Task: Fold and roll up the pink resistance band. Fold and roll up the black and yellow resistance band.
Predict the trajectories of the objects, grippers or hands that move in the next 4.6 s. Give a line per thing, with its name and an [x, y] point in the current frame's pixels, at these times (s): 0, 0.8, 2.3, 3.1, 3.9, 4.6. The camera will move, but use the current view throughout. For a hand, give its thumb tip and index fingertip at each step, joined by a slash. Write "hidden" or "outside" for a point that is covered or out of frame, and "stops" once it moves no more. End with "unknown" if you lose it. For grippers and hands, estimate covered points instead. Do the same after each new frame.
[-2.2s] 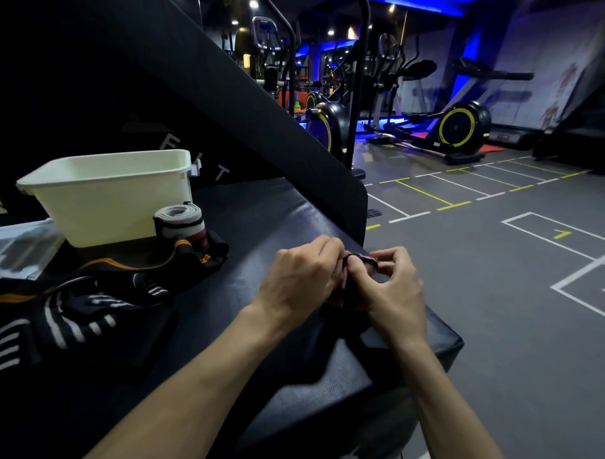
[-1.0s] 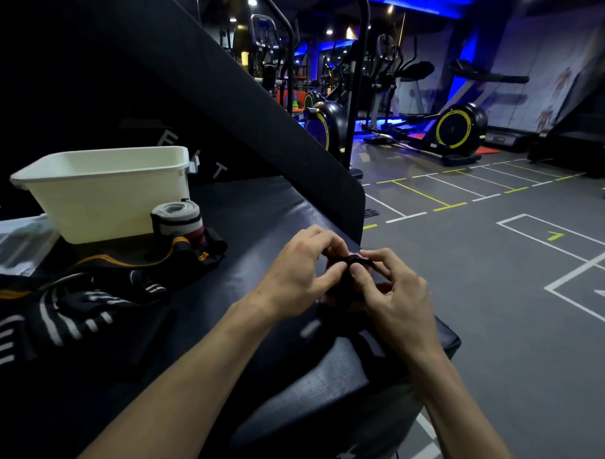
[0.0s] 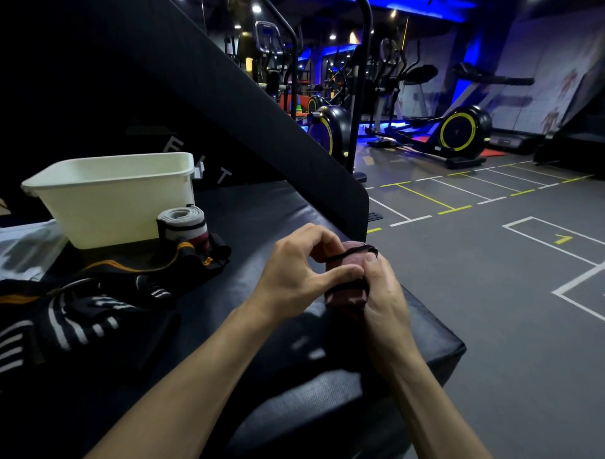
pink resistance band: [349, 274] [343, 270] [175, 264] [107, 230] [127, 236] [127, 236]
black and yellow resistance band: [130, 269] [130, 269] [130, 269] [130, 269] [162, 228] [240, 234]
left hand: [360, 267]/[339, 253] [358, 252]/[331, 245] [94, 292]/[89, 278] [105, 322]/[96, 286] [101, 322]/[96, 294] [198, 282]/[176, 309]
right hand: [368, 247]/[349, 243] [356, 255]/[330, 260] [153, 283]/[176, 239] [95, 237]/[111, 216] [23, 209]/[48, 199] [77, 121]/[164, 163]

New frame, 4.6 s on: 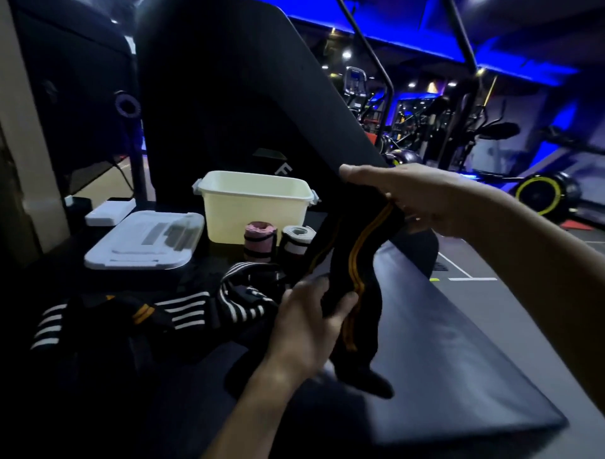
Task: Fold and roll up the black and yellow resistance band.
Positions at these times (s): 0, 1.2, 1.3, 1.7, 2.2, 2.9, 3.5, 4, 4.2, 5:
black and yellow resistance band: [359, 260] [368, 320] [371, 321] [370, 324] [369, 324] [372, 333] [314, 300] stops
black and yellow resistance band: [128, 317] [128, 317] [128, 317] [128, 317] [128, 317] [128, 317] [123, 325] [161, 273] [189, 250] [337, 270]
left hand: [354, 294]/[339, 311] [365, 348]/[360, 301] [367, 353]/[360, 305] [368, 353]/[366, 315] [370, 366]/[366, 337] [333, 337]/[349, 322] [130, 313]/[116, 296] [146, 266]/[147, 261] [176, 245]/[170, 228] [258, 324]/[261, 317]
right hand: [337, 173]/[360, 203] [374, 274]/[372, 258] [368, 275]/[366, 262] [373, 267]/[359, 252] [362, 262]/[364, 237] [351, 313]/[348, 313] [154, 324]/[161, 296] [154, 297]/[165, 260] [175, 264]/[167, 252] [413, 197]/[407, 199]

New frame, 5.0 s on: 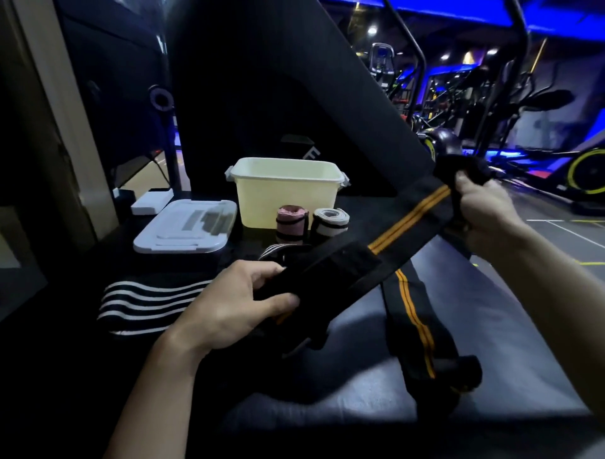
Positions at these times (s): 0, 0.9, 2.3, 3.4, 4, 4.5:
black and yellow resistance band: [373, 248] [403, 269] [410, 291] [419, 291] [430, 302] [438, 314]
left hand: [297, 300]/[300, 293] [364, 305]/[363, 292] [420, 313]/[415, 330] [426, 338]/[416, 330] [465, 417]/[446, 373] [482, 453]/[455, 406]
right hand: [455, 169]/[448, 172] [486, 226]/[474, 221] [379, 238]/[381, 220] [446, 346]/[444, 348] [459, 363]/[469, 356] [470, 375]/[473, 362]

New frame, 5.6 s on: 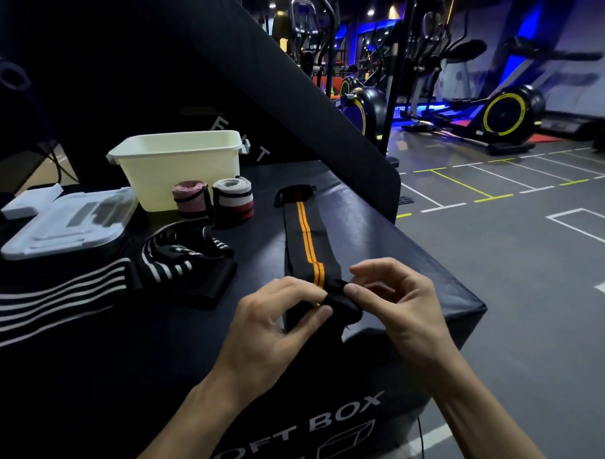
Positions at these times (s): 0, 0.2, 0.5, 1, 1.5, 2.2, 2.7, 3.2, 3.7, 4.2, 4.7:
black and yellow resistance band: [311, 254] [312, 252] [313, 249] [314, 249] [313, 252] [313, 252] [320, 254] [323, 261] stops
left hand: [327, 307]/[325, 299] [330, 303]/[326, 294] [329, 297]/[327, 291] [334, 297]/[332, 275] [338, 301]/[326, 296] [338, 306]/[328, 300] [333, 281]/[348, 274] [331, 283]/[331, 259] [316, 241]/[284, 230] [304, 239]/[278, 240] [303, 240]/[286, 247]
right hand: [347, 292]/[351, 275] [357, 290]/[355, 274] [357, 293]/[354, 273] [348, 302]/[354, 280] [347, 303]/[352, 283] [355, 304]/[351, 284] [369, 299]/[367, 294] [360, 321]/[360, 318] [355, 315]/[357, 315] [353, 323]/[351, 320] [353, 324]/[351, 319]

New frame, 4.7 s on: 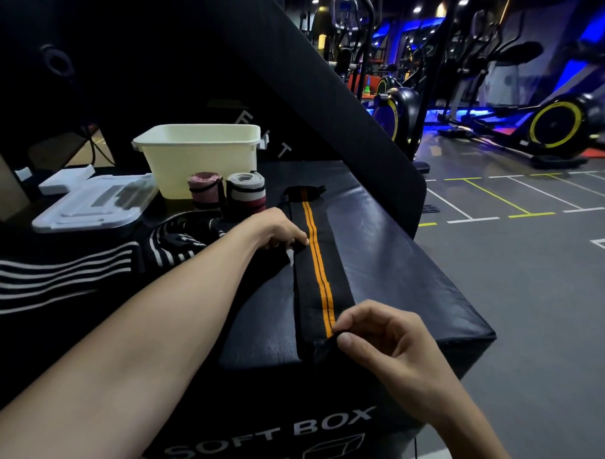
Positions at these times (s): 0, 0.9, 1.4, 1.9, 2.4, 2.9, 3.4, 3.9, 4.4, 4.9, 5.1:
black and yellow resistance band: [319, 265] [313, 256] [309, 256] [309, 261] [310, 261] [309, 260] [311, 259] [311, 258] [310, 258] [310, 259] [310, 263]
left hand: [309, 242]/[290, 247] [307, 285]/[312, 278] [316, 318]/[316, 305] [317, 341]/[315, 330] [317, 335]/[312, 334] [320, 323]/[307, 327] [321, 336]/[314, 327] [318, 316]/[308, 321] [321, 319]/[308, 318] [317, 315]/[306, 320] [318, 307]/[307, 316]
right hand: [338, 336]/[336, 330] [339, 309]/[335, 306] [335, 309]/[330, 306] [332, 343]/[334, 337] [330, 338]/[338, 341] [323, 328]/[343, 339] [324, 324]/[344, 335] [321, 328]/[333, 330] [318, 314]/[340, 327] [316, 334]/[330, 327] [321, 322]/[331, 325]

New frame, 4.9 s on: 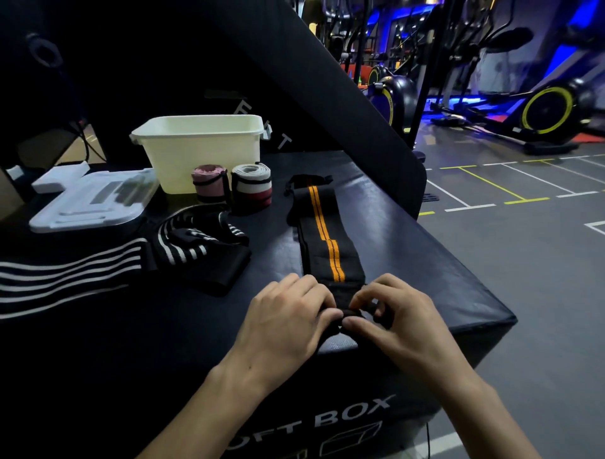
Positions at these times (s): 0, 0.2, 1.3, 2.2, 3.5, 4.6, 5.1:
black and yellow resistance band: [331, 249] [331, 253] [328, 258] [325, 254] [329, 267] stops
left hand: [341, 306]/[328, 312] [342, 298]/[329, 308] [343, 306]/[336, 315] [340, 296]/[332, 296] [313, 279]/[331, 260] [313, 310]/[312, 302] [313, 315]/[320, 313]
right hand: [341, 325]/[355, 317] [347, 313]/[355, 315] [347, 315]/[348, 309] [333, 317]/[333, 293] [343, 316]/[337, 318] [337, 372]/[339, 330] [339, 372]/[335, 330]

